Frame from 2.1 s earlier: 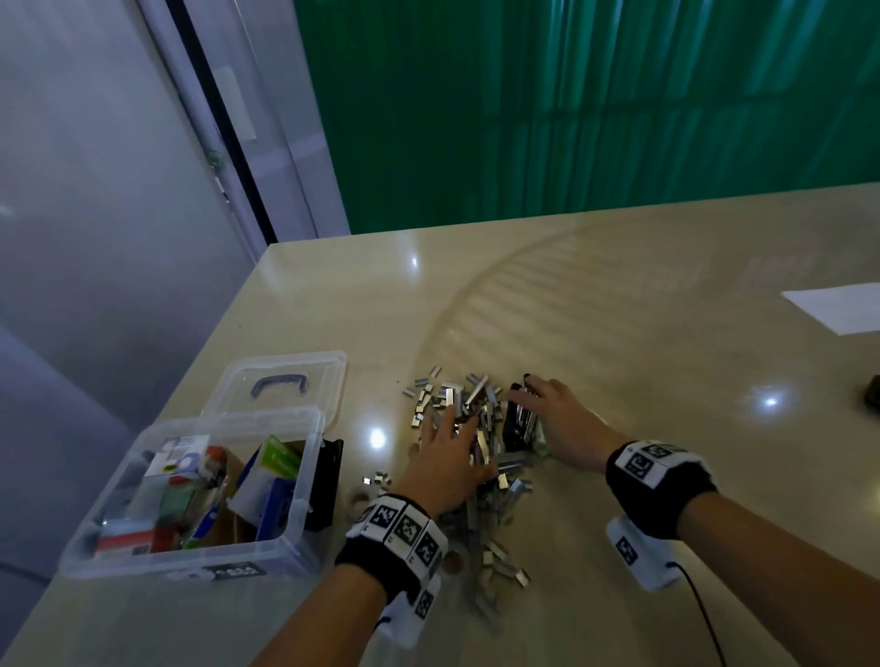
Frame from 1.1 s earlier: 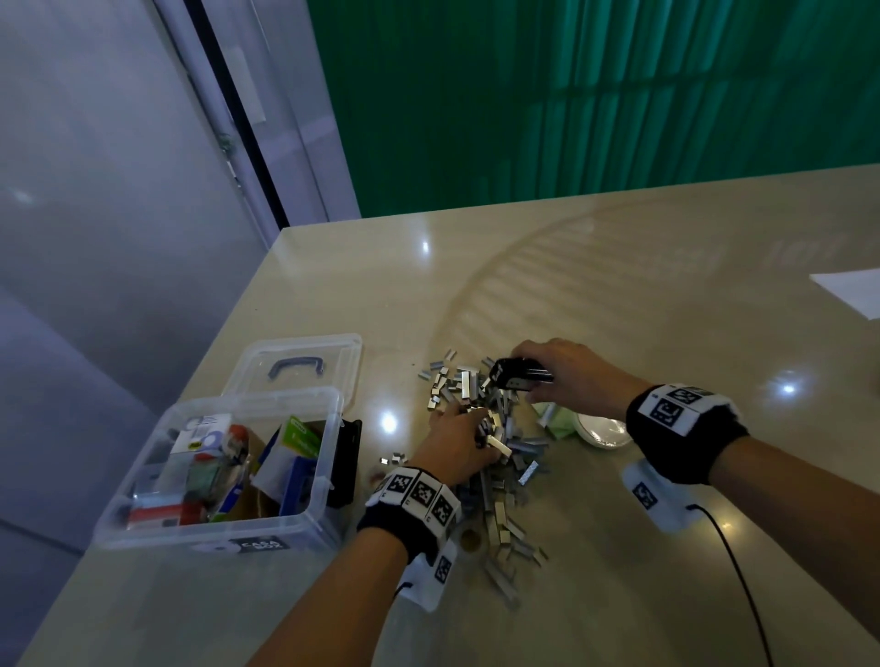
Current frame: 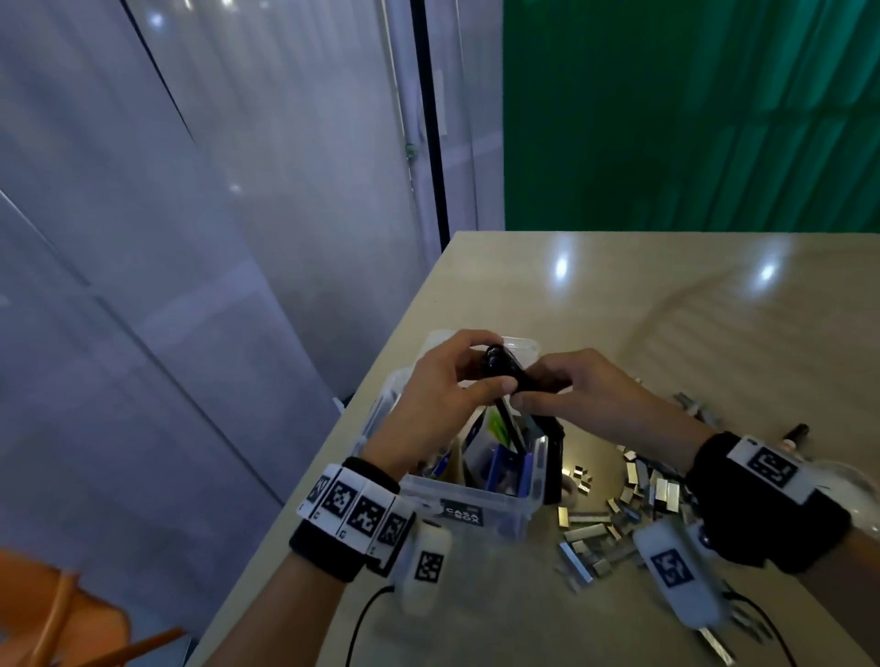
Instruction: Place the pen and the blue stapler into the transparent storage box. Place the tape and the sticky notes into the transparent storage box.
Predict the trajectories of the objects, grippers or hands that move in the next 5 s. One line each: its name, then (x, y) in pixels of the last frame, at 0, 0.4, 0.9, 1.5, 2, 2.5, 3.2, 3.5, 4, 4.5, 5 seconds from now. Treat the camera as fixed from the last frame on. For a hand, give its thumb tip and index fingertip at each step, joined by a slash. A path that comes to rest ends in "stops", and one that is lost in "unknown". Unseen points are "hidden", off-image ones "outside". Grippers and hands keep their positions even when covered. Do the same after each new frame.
black stapler: (506, 385) (513, 415) (502, 448) (513, 457) stops
masking tape roll with green label: (844, 495) (844, 495) (844, 495) (844, 495) (844, 495) (844, 495) (843, 499) (839, 500) (766, 450) (704, 407) (459, 350)
white marker pen with black cap: (793, 439) (793, 439) (793, 439) (793, 439) (793, 439) (793, 439) (793, 439) (793, 439) (790, 449) (787, 457) (661, 348)
left hand: (510, 379)/(502, 341) (485, 424)/(485, 411) (478, 456)/(490, 432) (482, 435)/(485, 424) (556, 405)/(555, 401) (668, 470)/(667, 473) (664, 554)/(655, 515) (688, 550)/(682, 516) (735, 446)/(755, 427) (699, 409)/(687, 407) (442, 365)/(450, 364)
right hand: (511, 399)/(517, 397) (502, 410)/(509, 360) (485, 418)/(512, 405) (514, 428)/(512, 407) (567, 414)/(558, 396) (702, 475)/(689, 467) (844, 558)/(838, 519) (842, 544)/(832, 532) (799, 452)/(763, 442) (807, 469)/(773, 462) (659, 356)/(660, 344)

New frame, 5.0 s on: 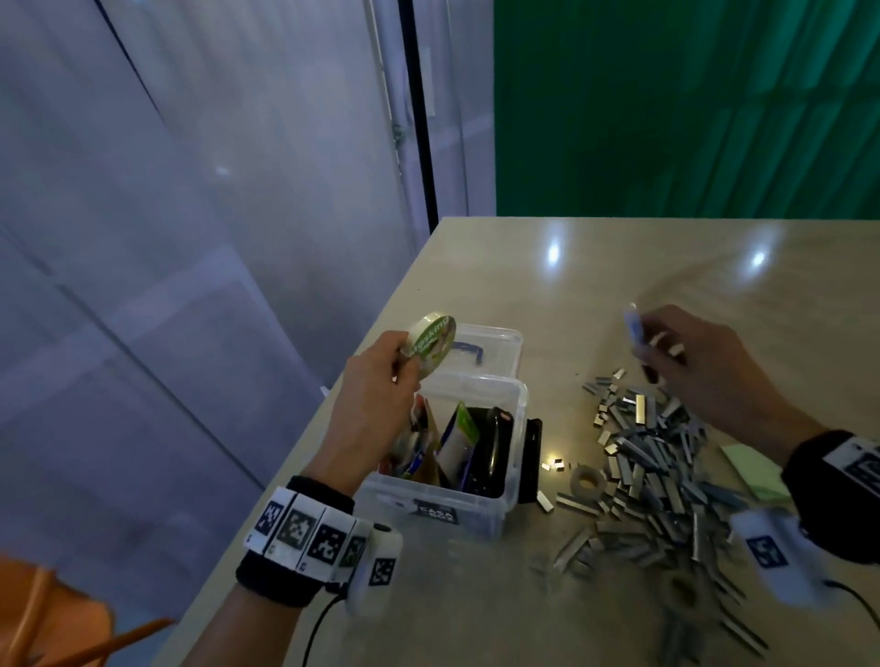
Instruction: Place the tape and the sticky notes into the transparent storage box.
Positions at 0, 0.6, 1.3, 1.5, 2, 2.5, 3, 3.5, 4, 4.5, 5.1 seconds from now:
masking tape roll with green label: (429, 344) (377, 375) (386, 380) (401, 387) (432, 393) (443, 397) (445, 400) (443, 400) (444, 401) (449, 396) (450, 397)
white marker pen with black cap: (641, 341) (445, 372) hidden hidden hidden hidden hidden hidden hidden hidden hidden
left hand: (412, 360)/(420, 359) (382, 393)/(380, 393) (388, 404)/(389, 399) (394, 412)/(398, 406) (433, 410)/(431, 412) (424, 408)/(439, 396) (427, 407)/(436, 391) (424, 399)/(427, 377) (423, 404)/(428, 387) (425, 413)/(430, 385) (418, 440)/(441, 435)
right hand: (638, 349)/(639, 337) (450, 357)/(453, 331) (426, 412)/(429, 388) (439, 404)/(440, 395) (510, 412)/(496, 407) (462, 409)/(457, 397) (470, 409)/(474, 413) (468, 411)/(474, 413) (469, 410)/(471, 405) (469, 406)/(473, 400) (473, 406)/(480, 404)

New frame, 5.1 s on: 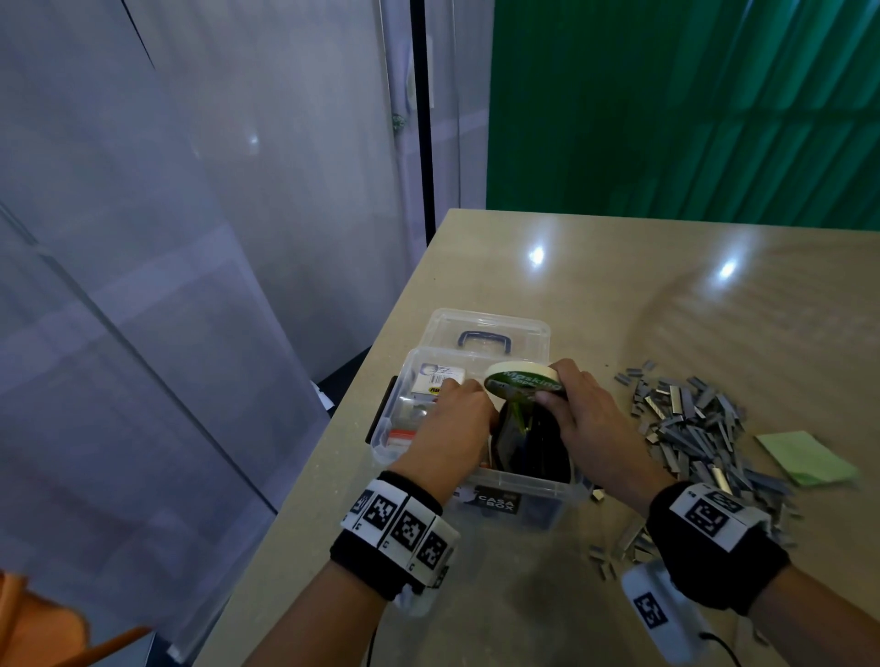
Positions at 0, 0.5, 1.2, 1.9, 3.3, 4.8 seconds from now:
masking tape roll with green label: (523, 381) (528, 375) (518, 345) (447, 357) (542, 417) (530, 413)
left hand: (474, 427)/(495, 423) (479, 440)/(504, 441) (480, 370)/(472, 333) (421, 364)/(431, 340) (496, 419)/(514, 419) (509, 435)/(498, 431)
right hand: (541, 391)/(548, 390) (545, 388)/(553, 389) (540, 352)/(533, 336) (475, 355)/(472, 353) (555, 378)/(524, 382) (540, 370)/(537, 369)

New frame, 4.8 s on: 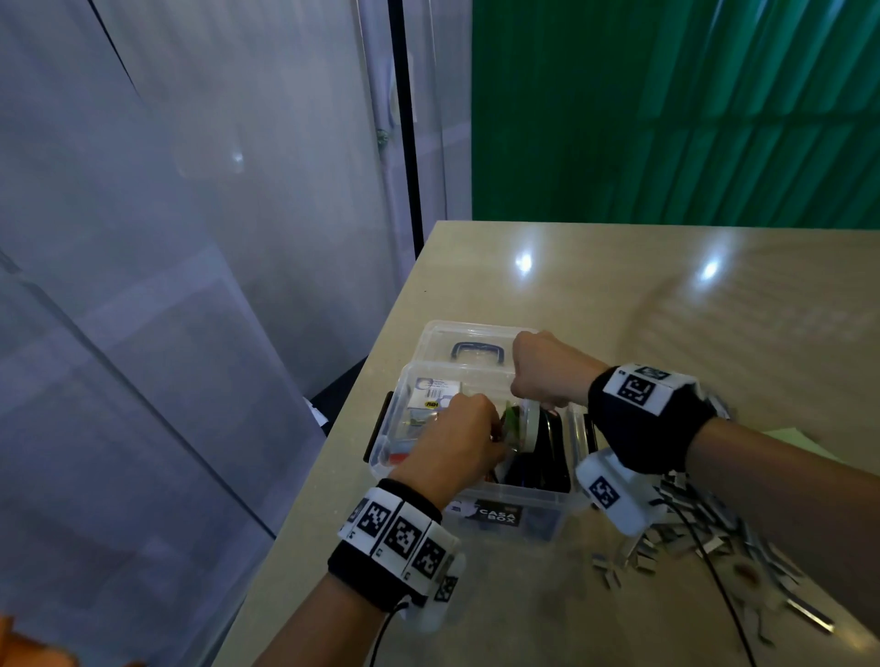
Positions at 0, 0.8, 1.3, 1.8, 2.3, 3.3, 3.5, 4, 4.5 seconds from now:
masking tape roll with green label: (527, 424) (533, 441) (539, 453) (554, 418) (516, 426) (515, 434) (516, 430) (530, 419) (530, 419)
left hand: (507, 447)/(495, 443) (510, 434)/(499, 444) (512, 449)/(498, 449) (516, 452)/(501, 470) (543, 471)/(517, 495) (485, 431)/(491, 426) (477, 408)/(480, 404) (557, 377)/(556, 370) (744, 463)/(746, 467)
right hand: (534, 381)/(531, 380) (531, 391)/(529, 391) (532, 409)/(535, 416) (555, 387)/(552, 389) (513, 390)/(517, 388) (520, 390)/(544, 387) (518, 383)/(542, 383) (582, 394)/(591, 393) (789, 480)/(806, 493)

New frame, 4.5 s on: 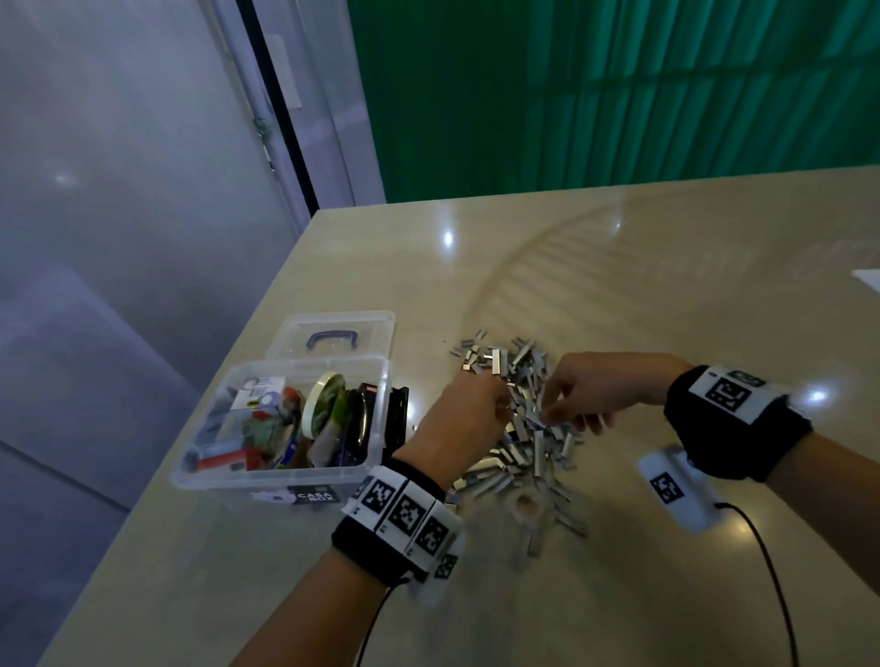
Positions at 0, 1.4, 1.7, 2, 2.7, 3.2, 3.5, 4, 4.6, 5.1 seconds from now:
green sticky notes: (597, 387) (597, 387) (597, 387) (597, 387) (597, 387) (597, 387) (597, 387) (597, 387) (585, 392) (517, 360)
small clear tape roll: hidden (339, 379) (329, 426) (341, 451) (337, 456) stops
small clear tape roll: (525, 506) (432, 375) (356, 389) (372, 403) (359, 413) (350, 419) stops
pile of metal staple strips: (523, 433) (523, 433) (523, 433) (523, 433) (523, 433) (523, 433) (515, 413) (514, 406) (505, 441) (505, 441)
left hand: (504, 408)/(511, 411) (347, 378)/(350, 352) (320, 432)/(326, 409) (325, 441)/(341, 410) (404, 375)/(417, 362) (496, 420)/(501, 413) (506, 443)/(499, 395) (500, 432)/(511, 407) (507, 394)/(519, 369) (507, 358)/(491, 348)
right hand: (541, 417)/(559, 425) (410, 402)/(407, 385) (333, 403)/(336, 381) (341, 423)/(343, 414) (422, 391)/(418, 382) (541, 415)/(541, 405) (533, 445)/(519, 393) (533, 430)/(519, 404) (604, 401)/(574, 368) (516, 355)/(511, 347)

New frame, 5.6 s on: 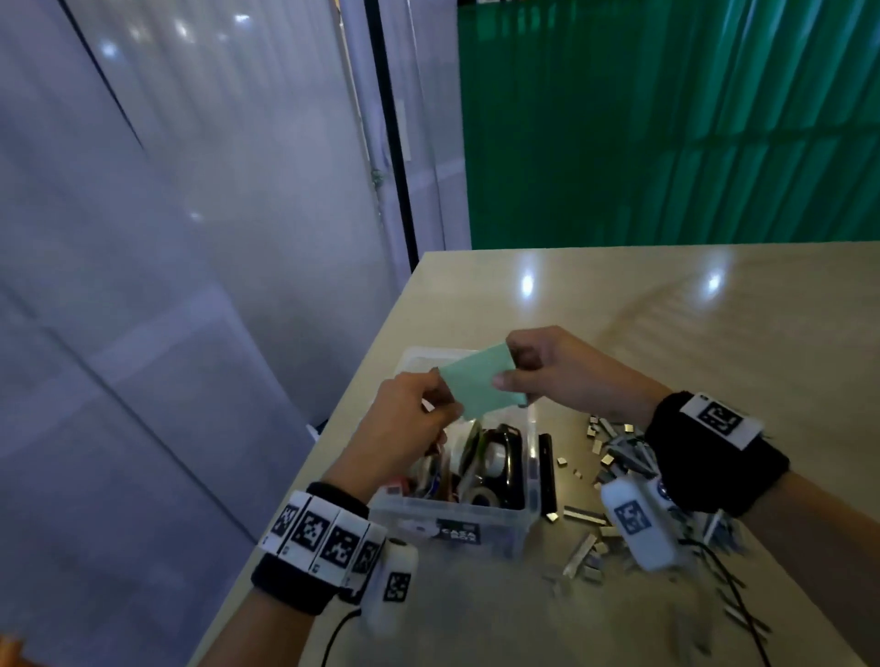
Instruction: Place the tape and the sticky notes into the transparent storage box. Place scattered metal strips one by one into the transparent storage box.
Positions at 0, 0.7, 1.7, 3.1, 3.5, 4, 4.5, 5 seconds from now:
green sticky notes: (483, 381) (405, 402) (435, 452) (429, 466) (432, 448) stops
pile of metal staple strips: (619, 474) (619, 474) (619, 474) (619, 474) (619, 474) (619, 474) (660, 477) (649, 469)
left hand: (455, 405)/(460, 409) (381, 415)/(385, 411) (418, 449)/(423, 438) (419, 437)/(410, 441) (431, 400)/(425, 390) (651, 428)/(635, 419) (666, 519)/(649, 447) (652, 487)/(643, 465)
right hand: (497, 379)/(505, 376) (415, 391)/(417, 388) (449, 414)/(431, 434) (423, 436)/(431, 437) (448, 398)/(435, 404) (686, 442)/(687, 447) (696, 525)/(674, 465) (697, 495)/(683, 478)

